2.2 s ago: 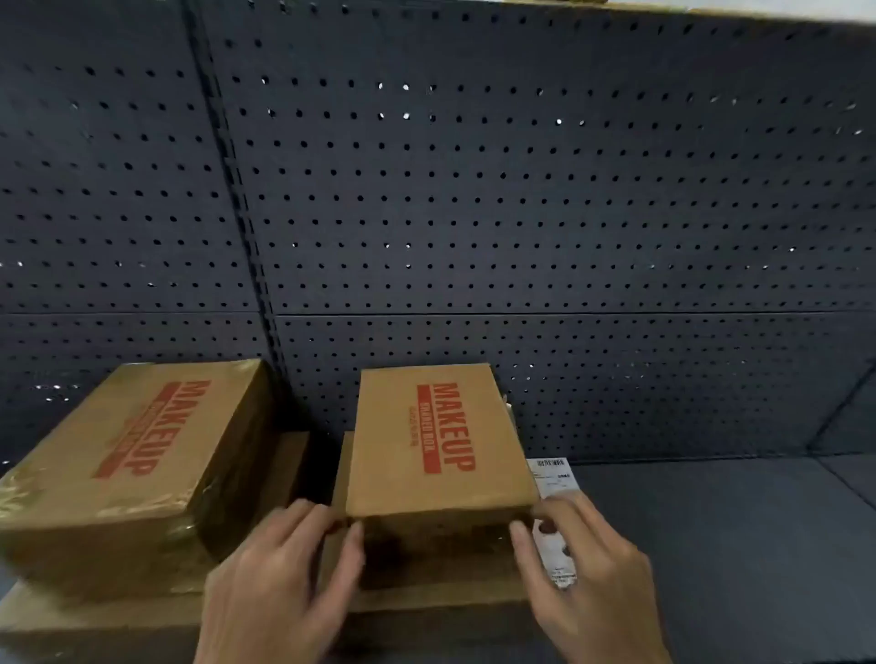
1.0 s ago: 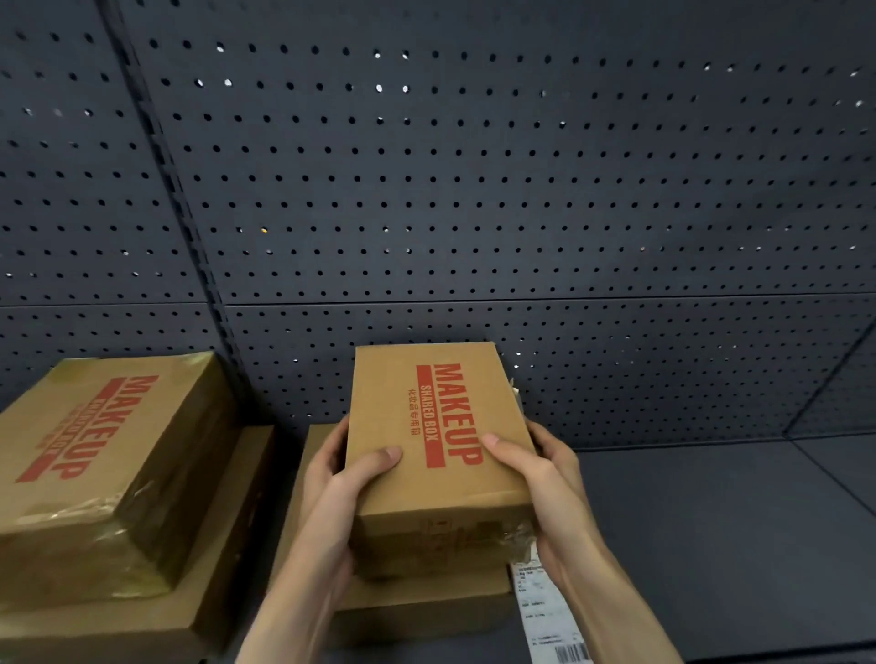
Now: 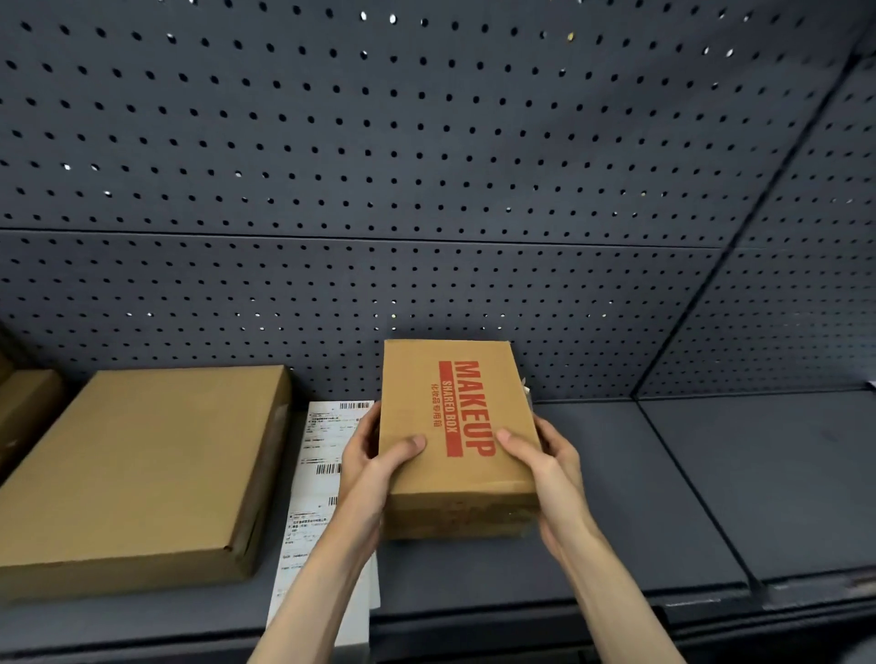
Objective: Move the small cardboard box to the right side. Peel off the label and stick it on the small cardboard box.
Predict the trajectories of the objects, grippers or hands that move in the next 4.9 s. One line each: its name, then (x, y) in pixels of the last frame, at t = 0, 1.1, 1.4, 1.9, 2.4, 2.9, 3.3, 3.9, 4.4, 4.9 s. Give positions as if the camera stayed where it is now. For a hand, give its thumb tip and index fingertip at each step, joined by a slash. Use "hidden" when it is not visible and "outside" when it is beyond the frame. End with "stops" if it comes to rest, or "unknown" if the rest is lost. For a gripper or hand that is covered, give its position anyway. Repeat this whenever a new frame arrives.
white shipping label: (318, 548) (318, 548) (318, 548) (313, 565) (303, 567) (307, 559) (308, 557) (335, 504) (358, 406) (354, 394)
long strip of labels on backing paper: (326, 520) (326, 520) (335, 526) (334, 527) (326, 539) (327, 554) (327, 555) (332, 580) (335, 563) (330, 511)
left hand: (427, 445)/(401, 404) (359, 487)/(361, 467) (296, 606)/(306, 594) (276, 630)/(250, 650) (282, 641)/(295, 613) (295, 630)/(308, 603) (299, 628)/(310, 603) (296, 645)/(265, 658) (275, 655)/outside (318, 441)/(338, 465)
right hand: (493, 433)/(504, 413) (469, 450)/(497, 424) (307, 628)/(308, 598) (300, 645)/(300, 616) (286, 630)/(289, 602) (292, 618)/(288, 596) (300, 603)/(298, 600) (357, 456)/(357, 460) (396, 346)/(392, 347) (399, 373)/(391, 366)

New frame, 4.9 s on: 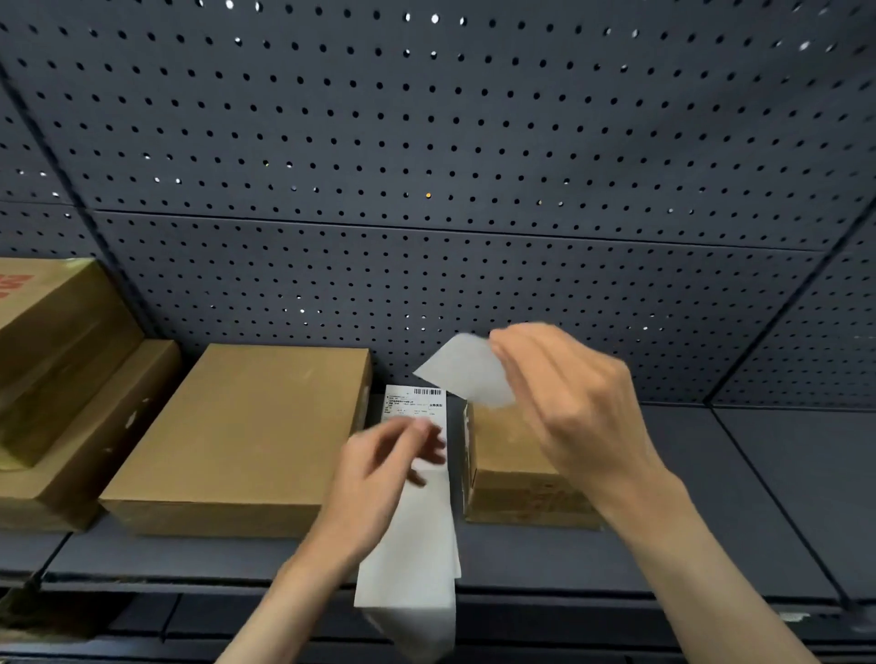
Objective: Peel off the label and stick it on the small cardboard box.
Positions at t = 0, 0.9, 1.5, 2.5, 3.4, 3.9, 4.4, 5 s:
small cardboard box with red MAKEUP print: (527, 445) (527, 445) (527, 445) (527, 445) (527, 445) (527, 445) (580, 431) (732, 442)
white shipping label: (469, 370) (549, 398) (545, 388) (543, 400) (541, 400) (548, 398) (588, 403) (765, 414)
left hand: (433, 410)/(445, 436) (515, 370)/(534, 394) (501, 372)/(507, 392) (505, 373)/(498, 384) (524, 373)/(510, 332) (529, 430)/(508, 379) (572, 435)/(533, 408) (772, 445)/(704, 413)
right hand: (516, 352)/(506, 346) (593, 387)/(582, 392) (580, 375)/(572, 385) (569, 378)/(579, 397) (553, 380)/(558, 343) (568, 449)/(561, 420) (665, 435)/(656, 431) (852, 447)/(830, 454)

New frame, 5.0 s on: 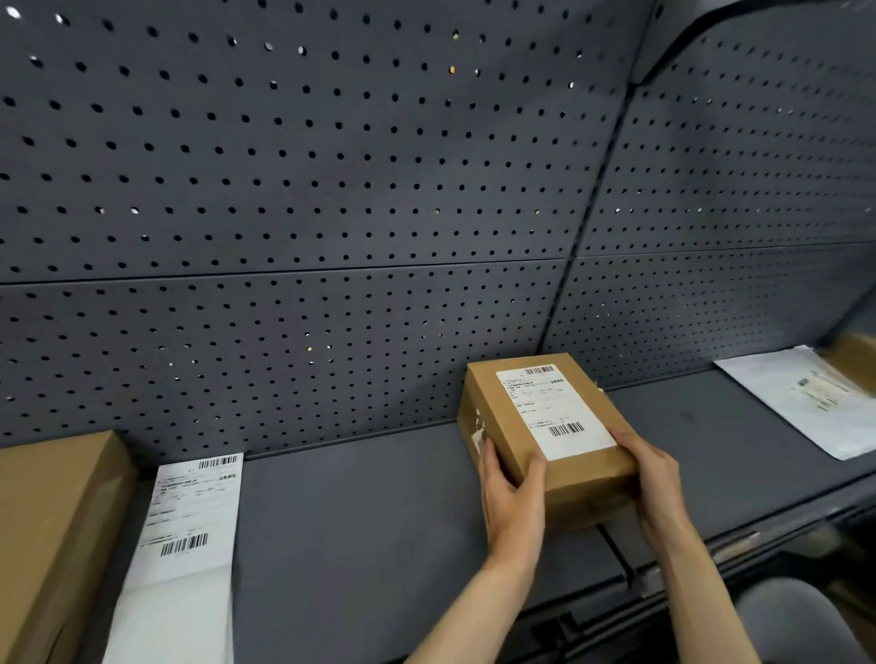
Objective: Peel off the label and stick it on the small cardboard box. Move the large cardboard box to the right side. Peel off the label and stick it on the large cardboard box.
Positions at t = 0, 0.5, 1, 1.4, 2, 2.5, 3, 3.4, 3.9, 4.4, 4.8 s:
small cardboard box with red MAKEUP print: (547, 435) (565, 433) (583, 424) stops
large plain flat cardboard box: (48, 548) (48, 548) (48, 548) (48, 548) outside (31, 559) (324, 504) (376, 504) stops
long strip of labels on backing paper: (181, 559) (181, 559) (181, 559) (181, 559) (181, 559) (181, 559) (181, 559) (181, 559) (181, 559) (168, 634) (177, 629)
left hand: (542, 449)/(494, 426) (522, 457)/(497, 437) outside outside outside outside (232, 568)/(196, 522) (319, 554)/(279, 521) (274, 540)/(273, 514) outside outside
right hand: (610, 431)/(598, 440) (619, 437)/(636, 436) (246, 539)/(267, 513) outside outside outside/(117, 501) (339, 541)/(422, 454) (404, 535)/(463, 458) (406, 533)/(469, 452) (198, 606)/(186, 606) (174, 566)/(168, 557)

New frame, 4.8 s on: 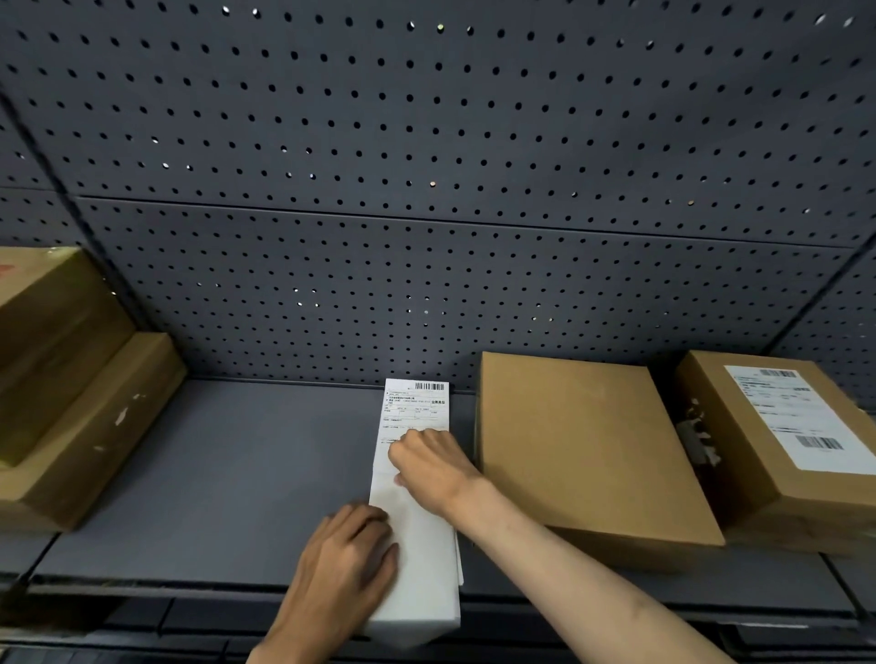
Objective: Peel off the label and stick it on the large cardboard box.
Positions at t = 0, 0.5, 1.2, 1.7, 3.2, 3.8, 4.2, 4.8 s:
left hand: (392, 549)/(387, 545) (395, 535)/(376, 544) (396, 476)/(385, 479) (405, 473)/(405, 453) (397, 485)/(403, 457) (385, 455)/(398, 447) (382, 450)/(394, 441) (349, 432)/(350, 432)
right hand: (415, 461)/(407, 453) (411, 466)/(405, 459) (428, 445)/(414, 451) (405, 451)/(411, 455) (401, 456)/(400, 442) (394, 456)/(407, 438) (395, 521)/(417, 454) (449, 472)/(433, 479)

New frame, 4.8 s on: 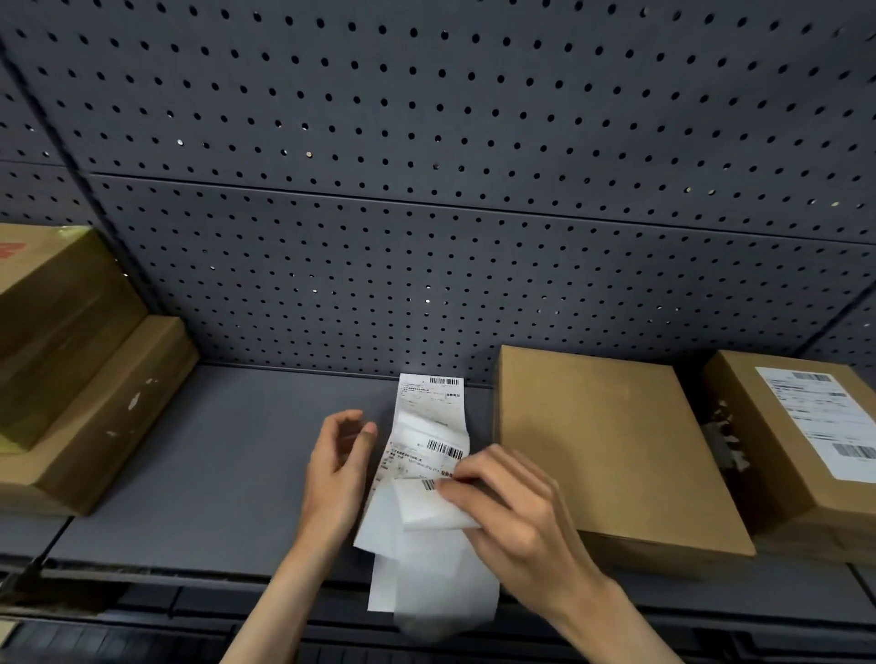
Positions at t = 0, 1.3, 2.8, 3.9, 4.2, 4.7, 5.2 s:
white shipping label: (431, 493) (437, 525) (503, 479) (531, 416) (550, 454) (618, 457) (630, 423)
long strip of labels on backing paper: (426, 504) (425, 500) (421, 539) (429, 481) stops
left hand: (367, 426)/(367, 425) (422, 533)/(438, 551) (346, 624)/(309, 647) (509, 391)/(524, 398) (529, 415)/(544, 412) (580, 415)/(579, 425) (590, 399)/(590, 419)
right hand: (473, 473)/(455, 478) (445, 535)/(439, 517) (552, 408)/(545, 427) (534, 501)/(525, 480) (622, 469)/(617, 455) (662, 448)/(658, 446) (666, 405)/(658, 411)

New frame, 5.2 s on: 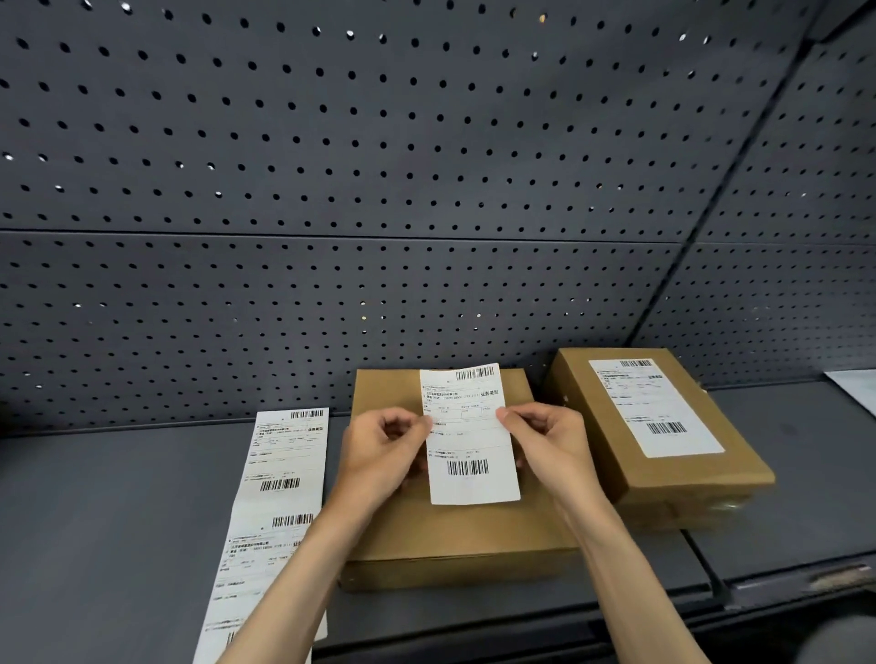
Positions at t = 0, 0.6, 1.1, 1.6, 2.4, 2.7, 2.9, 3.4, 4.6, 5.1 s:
large plain flat cardboard box: (454, 474) (454, 474) (454, 474) (454, 474) (454, 474) (454, 474) (430, 482) (442, 477) (720, 399) (723, 399)
white shipping label: (468, 434) (458, 443) (455, 448) (453, 450) (448, 449) (431, 456) (431, 457) (441, 447) (725, 367) (718, 368)
left hand: (428, 416)/(429, 436) (415, 412)/(415, 434) (409, 419)/(409, 440) (410, 424)/(398, 441) (447, 468)/(429, 404) (396, 506)/(379, 448) (355, 507)/(329, 465) (385, 513)/(348, 471) (696, 420)/(597, 390) (522, 424)/(508, 405)
right hand: (502, 410)/(495, 417) (491, 409)/(497, 426) (488, 412)/(495, 430) (481, 420)/(495, 420) (471, 482)/(464, 439) (519, 499)/(523, 465) (525, 499)/(544, 473) (525, 488)/(539, 468) (828, 405)/(821, 424) (689, 402)/(718, 376)

